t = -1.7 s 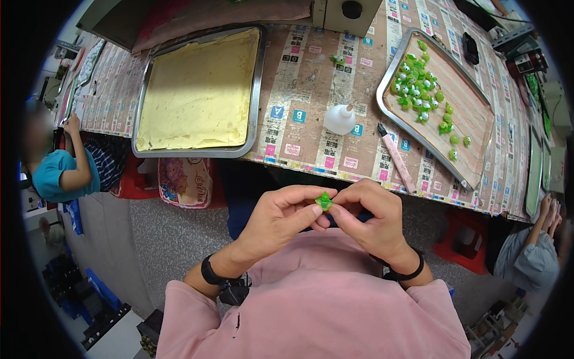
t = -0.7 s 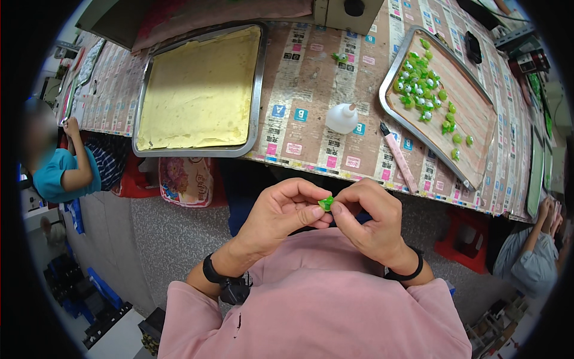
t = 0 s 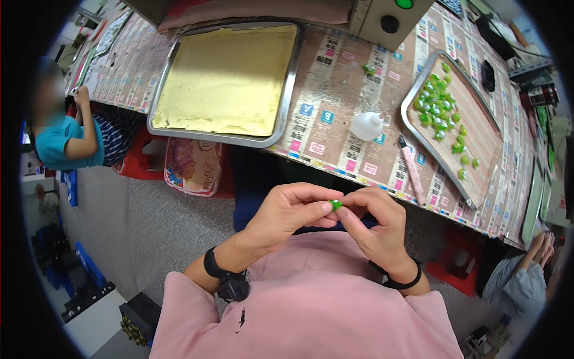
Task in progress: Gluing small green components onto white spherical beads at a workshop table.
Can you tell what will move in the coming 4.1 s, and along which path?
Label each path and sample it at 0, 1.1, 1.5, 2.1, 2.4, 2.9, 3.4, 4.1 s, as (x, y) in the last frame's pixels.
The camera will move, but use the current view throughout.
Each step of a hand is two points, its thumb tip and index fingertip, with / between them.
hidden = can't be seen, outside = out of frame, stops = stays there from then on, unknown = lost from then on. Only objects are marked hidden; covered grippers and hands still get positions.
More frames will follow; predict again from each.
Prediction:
left hand: (328, 204)/(339, 194) (336, 207)/(343, 198) (338, 212)/(341, 201) (332, 214)/(336, 206) (330, 208)/(335, 200) stops
right hand: (342, 212)/(344, 201) (348, 210)/(349, 201) (346, 212)/(352, 200) (346, 214)/(349, 206) (350, 211)/(346, 204) (350, 214)/(349, 202) (350, 218)/(350, 209) (349, 225)/(350, 214)

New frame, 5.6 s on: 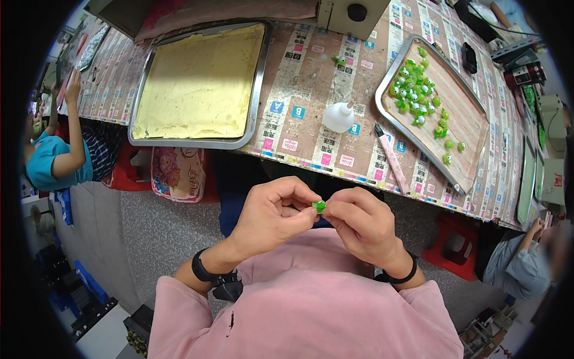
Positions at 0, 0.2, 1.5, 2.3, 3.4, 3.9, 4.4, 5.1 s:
small green bead toy: (319, 206) (318, 209) (321, 207) (329, 214) (333, 216) (390, 176) (440, 134) (440, 134)
left hand: (315, 211)/(318, 202) (315, 211)/(317, 205) (313, 210)/(318, 202) (322, 220)/(320, 212) (326, 211)/(323, 211) (229, 46)/(228, 52) outside (263, 148)/(260, 120)
right hand: (334, 216)/(327, 208) (333, 218)/(327, 209) (335, 217)/(334, 208) (334, 223)/(339, 217) (335, 225)/(332, 202) (446, 153)/(456, 137) (410, 179)/(411, 171) (325, 194)/(321, 181)

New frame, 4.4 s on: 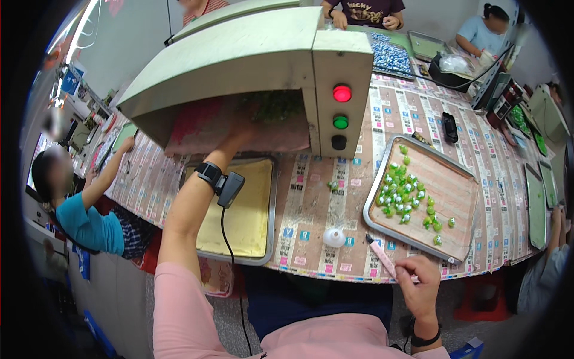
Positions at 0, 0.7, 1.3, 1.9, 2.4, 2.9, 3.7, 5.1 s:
small green bead toy: hidden (278, 252) (317, 296) (323, 297) (323, 299) (327, 301) (325, 300) (324, 297)
left hand: (257, 114)/(256, 103) (281, 263)/(277, 244) (317, 305)/(313, 291) (323, 305)/(318, 292) (324, 309)/(318, 294) (331, 309)/(327, 293) (331, 309)/(323, 293) (325, 308)/(318, 292)
right hand: (400, 270)/(399, 264) (328, 292)/(324, 283) (327, 295)/(327, 293) (334, 299)/(334, 294) (334, 306)/(332, 301) (337, 303)/(336, 295) (342, 299)/(338, 294) (395, 260)/(395, 250)

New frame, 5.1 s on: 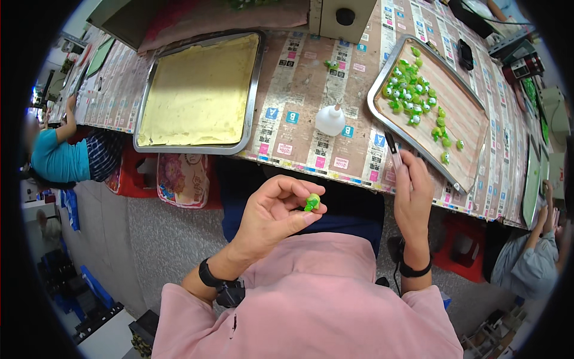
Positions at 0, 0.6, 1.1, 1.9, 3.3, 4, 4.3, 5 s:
pink utility knife: (398, 163) (350, 215) hidden hidden hidden hidden hidden (352, 211)
left hand: (313, 219)/(304, 195) (311, 214)/(316, 184) (314, 221)/(315, 190) (314, 221)/(317, 194) (318, 221)/(319, 193) (317, 219)/(320, 192) (317, 219)/(321, 193) (310, 203)/(323, 189)
right hand: (398, 166)/(398, 153) (343, 216)/(339, 193) (335, 217)/(326, 193) (336, 220)/(325, 196) (338, 220)/(327, 195) (340, 220)/(329, 193) (339, 221)/(328, 195) (331, 208)/(332, 193)

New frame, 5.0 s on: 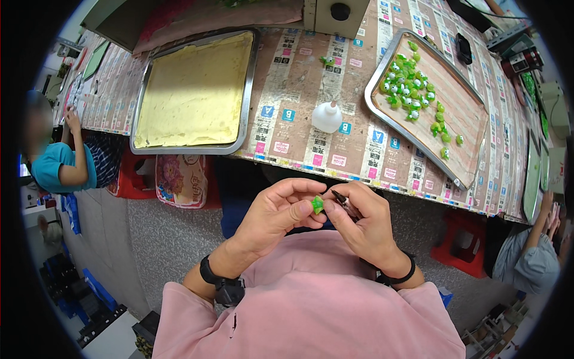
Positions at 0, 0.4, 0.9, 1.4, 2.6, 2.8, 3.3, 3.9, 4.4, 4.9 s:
pink utility knife: (351, 209) (350, 210) (351, 215) (355, 211) (381, 154) (382, 148) (385, 144) stops
left hand: (308, 202)/(321, 187) (303, 198)/(319, 195) (318, 219)/(326, 195) (317, 216)/(326, 194) (305, 207)/(315, 187) (303, 207)/(316, 185) (313, 215)/(310, 200) (315, 217)/(308, 203) (314, 219)/(304, 203) (308, 215)/(303, 198)
right hand: (330, 206)/(331, 192) (328, 207)/(329, 197) (327, 211)/(329, 201) (332, 208)/(332, 199) (371, 157)/(370, 131) (372, 155)/(371, 131) (323, 199)/(325, 190) (323, 204)/(326, 197) (320, 209)/(324, 201) (327, 204)/(323, 196)

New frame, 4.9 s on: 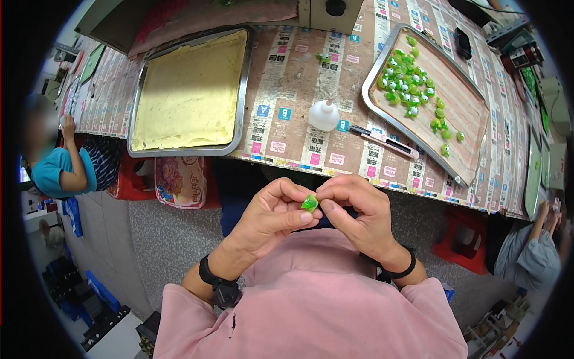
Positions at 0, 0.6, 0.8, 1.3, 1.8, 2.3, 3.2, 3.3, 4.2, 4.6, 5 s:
left hand: (306, 216)/(300, 198) (301, 208)/(303, 194) (303, 208)/(306, 191) (303, 208)/(307, 199) (301, 207)/(303, 198) (308, 213)/(312, 205) (306, 208)/(308, 199) (309, 209)/(311, 201) (302, 205)/(305, 193) (303, 209)/(305, 200) (304, 212)/(305, 200)
right hand: (325, 205)/(321, 196) (317, 219)/(317, 195) (318, 218)/(321, 198) (320, 213)/(319, 201) (316, 210)/(317, 199) (317, 206)/(320, 199) (316, 199)/(317, 193) (316, 195)/(318, 189) (322, 207)/(319, 195) (318, 213)/(313, 203) (319, 217)/(320, 205)

